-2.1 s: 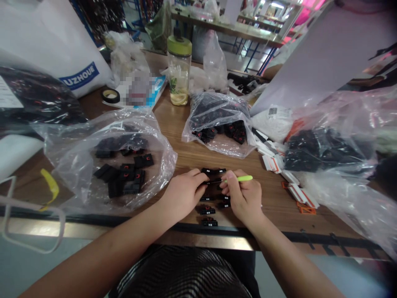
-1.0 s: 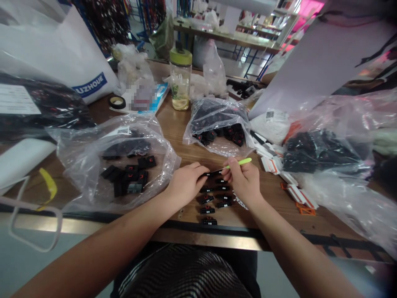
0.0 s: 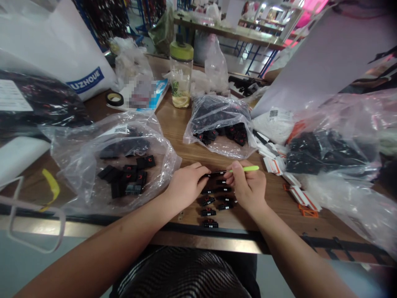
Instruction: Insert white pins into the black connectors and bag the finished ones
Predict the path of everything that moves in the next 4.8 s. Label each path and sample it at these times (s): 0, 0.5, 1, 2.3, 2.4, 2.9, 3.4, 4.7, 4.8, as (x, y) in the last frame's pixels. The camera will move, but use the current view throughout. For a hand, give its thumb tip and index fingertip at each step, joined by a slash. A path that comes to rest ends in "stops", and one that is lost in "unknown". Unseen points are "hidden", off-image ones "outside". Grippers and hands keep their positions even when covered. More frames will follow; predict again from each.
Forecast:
green-handled tweezers: (241, 170) (235, 171) (232, 170) (249, 167) (248, 167) (250, 169) (252, 169) (264, 178) (264, 178)
left hand: (206, 178)/(211, 175) (206, 178)/(211, 175) (205, 179)/(209, 177) (219, 175)/(221, 174) (219, 176)/(221, 174) (219, 175)/(221, 174) (218, 176)/(221, 174) (227, 183)/(226, 181) (227, 185)/(227, 183)
right hand: (231, 164)/(223, 173) (227, 165)/(220, 174) (228, 164)/(221, 173) (241, 160)/(235, 169) (241, 160)/(234, 169) (244, 161)/(234, 170) (243, 161)/(234, 170) (256, 169)/(247, 179) (255, 170)/(246, 180)

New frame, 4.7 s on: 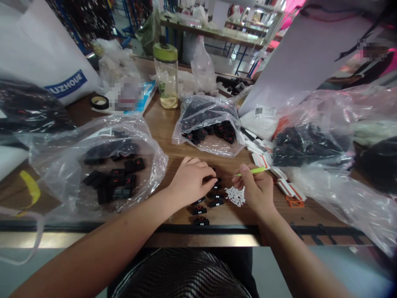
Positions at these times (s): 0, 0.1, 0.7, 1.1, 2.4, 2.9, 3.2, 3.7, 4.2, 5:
green-handled tweezers: (250, 172) (249, 172) (246, 173) (241, 175) (242, 176) (254, 178) (255, 178) (245, 180) (244, 184) (238, 184)
left hand: (216, 180)/(215, 178) (217, 182)/(216, 180) (213, 181)/(215, 179) (213, 182)/(215, 180) (212, 182)/(215, 179) (213, 175)/(213, 172) (218, 188)/(215, 186) (215, 185)/(213, 185) stops
right hand: (242, 164)/(235, 175) (241, 165)/(234, 175) (238, 165)/(230, 176) (232, 169)/(227, 179) (233, 171)/(227, 179) (246, 170)/(235, 177) (247, 169)/(236, 179) (236, 173)/(228, 182) (234, 178)/(228, 187) (230, 180)/(226, 188)

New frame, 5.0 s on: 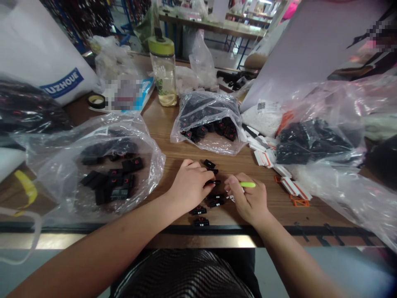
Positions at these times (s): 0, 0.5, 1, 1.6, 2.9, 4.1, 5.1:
green-handled tweezers: (239, 184) (243, 182) (252, 183) (263, 193) (255, 190) (253, 190) (253, 196)
left hand: (214, 184)/(213, 184) (215, 185)/(213, 183) (214, 182)/(213, 181) (217, 198)/(218, 195) (219, 193)/(218, 192) stops
right hand: (231, 179)/(227, 187) (233, 176)/(226, 185) (239, 175)/(230, 184) (251, 185)/(240, 200) (244, 182)/(234, 193) (244, 182)/(234, 193) (242, 188)/(233, 196)

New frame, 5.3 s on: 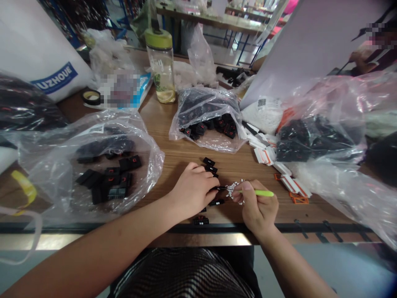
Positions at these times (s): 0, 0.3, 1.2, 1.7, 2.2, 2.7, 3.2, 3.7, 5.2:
green-handled tweezers: (254, 193) (252, 192) (275, 209) (260, 208) (254, 205) (258, 210) (250, 212) (289, 200) (275, 201)
bunch of black connectors: (212, 171) (212, 171) (212, 171) (212, 171) (212, 171) (212, 171) (212, 171) (212, 171) (208, 182)
left hand: (219, 191)/(218, 190) (219, 191)/(218, 189) (221, 208)/(217, 202) (220, 203)/(219, 202) (219, 204)/(218, 203) (219, 204)/(218, 202) (218, 203)/(217, 202) (217, 193)/(217, 192) (207, 187)/(209, 186)
right hand: (243, 185)/(233, 192) (241, 185)/(232, 192) (258, 198)/(245, 205) (247, 199)/(235, 205) (242, 197)/(233, 205) (245, 200)/(235, 207) (236, 204)/(230, 212) (274, 193)/(268, 193) (266, 194)/(261, 189)

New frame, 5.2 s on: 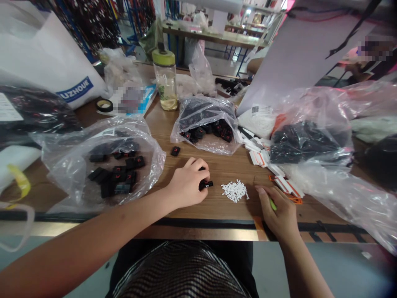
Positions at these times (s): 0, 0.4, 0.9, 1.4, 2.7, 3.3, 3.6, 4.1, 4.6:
green-handled tweezers: (268, 199) (270, 200) (269, 199) (269, 198) (269, 198) (269, 198) (269, 198) (268, 197) (266, 184)
bunch of black connectors: (205, 180) (207, 177) (171, 165) (114, 164) stops
black connector: hidden hidden (181, 184) (181, 184) (181, 184) (181, 184) (181, 184) (173, 218) hidden
black connector: hidden hidden (198, 190) (198, 190) (210, 193) (185, 189) (163, 177) hidden hidden
left hand: (204, 186)/(206, 184) (202, 179)/(211, 180) (172, 161)/(184, 160) (166, 167)/(173, 162) (216, 202)/(212, 192) (189, 195)/(192, 188) (165, 179)/(166, 170) (180, 218)/(185, 208) (164, 175)/(166, 173)
right hand: (260, 192)/(255, 189) (260, 192)/(256, 188) (260, 192)/(256, 189) (259, 191)/(255, 188) (260, 191)/(255, 188) (260, 191)/(255, 188) (260, 191)/(255, 188) (259, 191)/(255, 188) (261, 190)/(263, 182)

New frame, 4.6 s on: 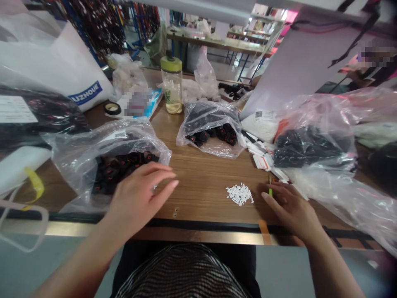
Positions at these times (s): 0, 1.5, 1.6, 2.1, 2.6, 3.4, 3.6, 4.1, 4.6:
green-handled tweezers: (270, 188) hidden hidden hidden (274, 195) (274, 197) (271, 195) stops
left hand: (173, 178)/(174, 175) (210, 195)/(213, 192) stops
right hand: (265, 193)/(267, 186) (250, 188)/(246, 190) (250, 187)/(246, 188) (263, 192)/(261, 194) (266, 194)/(266, 197) (263, 195)/(264, 199) (262, 192)/(262, 195) (260, 190)/(260, 194) (264, 190)/(264, 194)

